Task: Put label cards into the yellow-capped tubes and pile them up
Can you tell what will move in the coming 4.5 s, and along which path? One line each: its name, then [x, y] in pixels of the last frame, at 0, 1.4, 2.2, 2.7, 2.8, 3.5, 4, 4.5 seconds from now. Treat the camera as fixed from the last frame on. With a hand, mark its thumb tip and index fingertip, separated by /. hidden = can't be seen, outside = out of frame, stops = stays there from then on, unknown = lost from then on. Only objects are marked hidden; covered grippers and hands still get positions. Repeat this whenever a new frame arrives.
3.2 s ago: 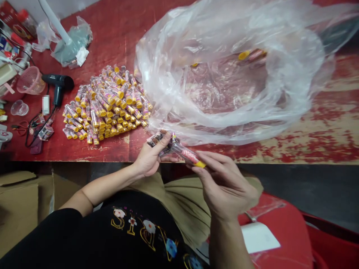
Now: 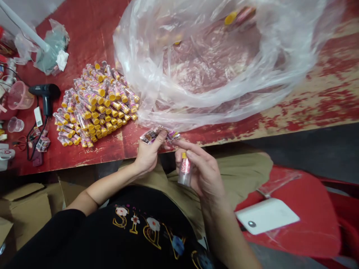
stack of label cards: [153, 136] [156, 139] [160, 150] [107, 159] [101, 163] [82, 159] [117, 148] [144, 124]
yellow-capped tube: [185, 169] [186, 155] [181, 149] [102, 139] [82, 140] hidden hidden hidden
left hand: [171, 129]/[164, 134] [182, 141]/[181, 129] [192, 162]/[185, 135] [106, 147]/[114, 146] [97, 152]/[104, 151] [80, 153]/[80, 152] [124, 137]/[126, 137] [151, 112]/[152, 112]
right hand: [185, 151]/[174, 142] [190, 165]/[196, 155] [185, 153]/[191, 147] [111, 141]/[109, 138] [89, 141]/[87, 139] [110, 140]/[103, 133] [158, 31]/[163, 28] [172, 102]/[171, 106]

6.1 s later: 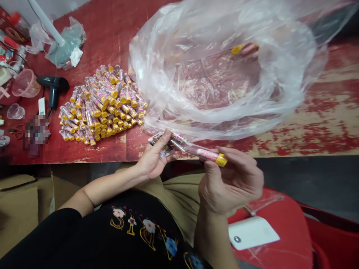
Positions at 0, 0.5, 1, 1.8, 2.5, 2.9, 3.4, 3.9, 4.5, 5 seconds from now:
stack of label cards: [159, 141] [153, 141] [156, 140] [158, 152] [143, 160] [97, 176] [98, 160] [137, 134] [156, 135] [150, 135]
yellow-capped tube: [208, 155] [198, 154] [201, 155] [183, 156] [161, 154] [90, 126] hidden hidden hidden hidden
left hand: [174, 129]/[171, 136] [177, 135]/[167, 136] [180, 136]/[172, 137] [182, 152]/[181, 153] [162, 162]/[165, 161] [98, 167]/[104, 164] [104, 152]/[107, 153] [152, 125]/[151, 129] [168, 126]/[163, 126] [167, 124]/[159, 128]
right hand: [203, 158]/[224, 155] [196, 162]/[215, 160] [199, 162]/[220, 157] [189, 164]/[198, 151] [169, 163]/[173, 161] [85, 139]/[87, 142] [194, 99]/[191, 98] [233, 30]/[236, 37] [168, 136]/[174, 132] [190, 135]/[181, 134]

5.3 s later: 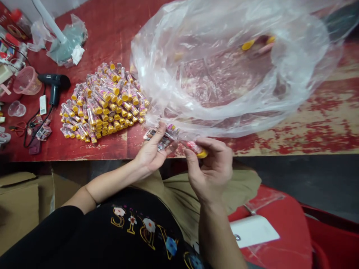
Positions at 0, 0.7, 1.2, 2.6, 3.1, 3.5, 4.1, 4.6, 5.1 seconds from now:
stack of label cards: [158, 136] [161, 139] [161, 141] [161, 143] [165, 151] [140, 154] [126, 145] [145, 129] [145, 133]
yellow-capped tube: [194, 148] [211, 150] [210, 156] [191, 155] [187, 148] [153, 140] [134, 131] stops
yellow-capped tube: hidden hidden hidden hidden hidden hidden hidden [214, 108] [180, 139]
left hand: [169, 123]/[167, 127] [170, 130]/[173, 131] [174, 132]/[174, 133] [187, 141]/[185, 142] [193, 159]/[187, 155] [152, 149]/[154, 148] [139, 142]/[137, 145] [159, 123]/[159, 126] [161, 124]/[152, 128]
right hand: [186, 152]/[197, 141] [208, 154]/[218, 143] [209, 160]/[223, 153] [193, 166]/[205, 154] [190, 155]/[197, 148] [159, 141]/[157, 138] [235, 75]/[228, 72] [190, 105]/[197, 105] [169, 131]/[167, 136]

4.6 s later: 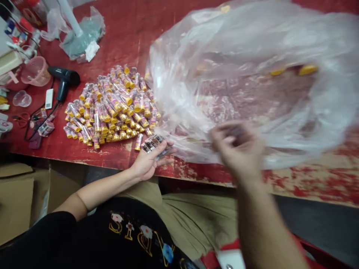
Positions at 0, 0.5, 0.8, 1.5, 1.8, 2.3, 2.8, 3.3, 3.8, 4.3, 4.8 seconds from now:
stack of label cards: [154, 144] [153, 150] [154, 150] [160, 156] [162, 162] [155, 162] [121, 163] [113, 155] [147, 144] [160, 153] [159, 153]
yellow-capped tube: [233, 134] [189, 161] [189, 174] [188, 174] [183, 166] [173, 163] [141, 160] [135, 144] stops
yellow-capped tube: hidden hidden hidden hidden hidden hidden hidden hidden hidden [202, 170] [192, 174]
left hand: [170, 142]/[169, 144] [174, 145]/[161, 145] [172, 143]/[165, 145] [187, 166]/[178, 162] [190, 176]/[179, 173] [181, 174]/[170, 172] [131, 157]/[135, 160] [120, 151]/[122, 150] [165, 143]/[159, 145] [182, 148]/[167, 150] [177, 143]/[167, 151]
right hand: [208, 128]/[214, 128] [180, 154]/[176, 156] [179, 175]/[197, 161] [182, 186]/[208, 173] [181, 181]/[196, 170] [177, 176]/[182, 170] [148, 165]/[145, 161] [234, 108]/[233, 100] unknown

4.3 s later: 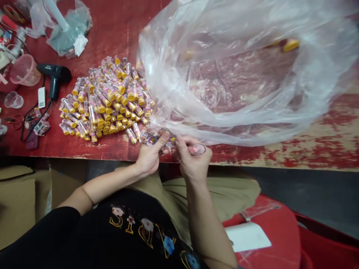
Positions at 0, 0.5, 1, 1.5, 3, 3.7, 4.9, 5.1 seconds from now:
stack of label cards: [155, 138] [154, 139] [152, 138] [149, 139] [149, 143] [148, 151] [102, 150] [120, 143]
yellow-capped tube: [196, 149] [186, 155] [188, 158] [182, 156] [177, 159] [169, 156] [138, 126] [138, 126]
left hand: [175, 130]/[162, 135] [170, 126]/[162, 136] [171, 130]/[163, 135] [170, 130]/[162, 138] [173, 142]/[167, 141] [178, 166]/[174, 157] [114, 140]/[116, 142] [133, 137]/[133, 141]
right hand: [177, 137]/[176, 144] [179, 158]/[185, 146] [182, 162]/[192, 151] [178, 162]/[187, 150] [182, 174]/[190, 163] [173, 167]/[185, 154] unknown

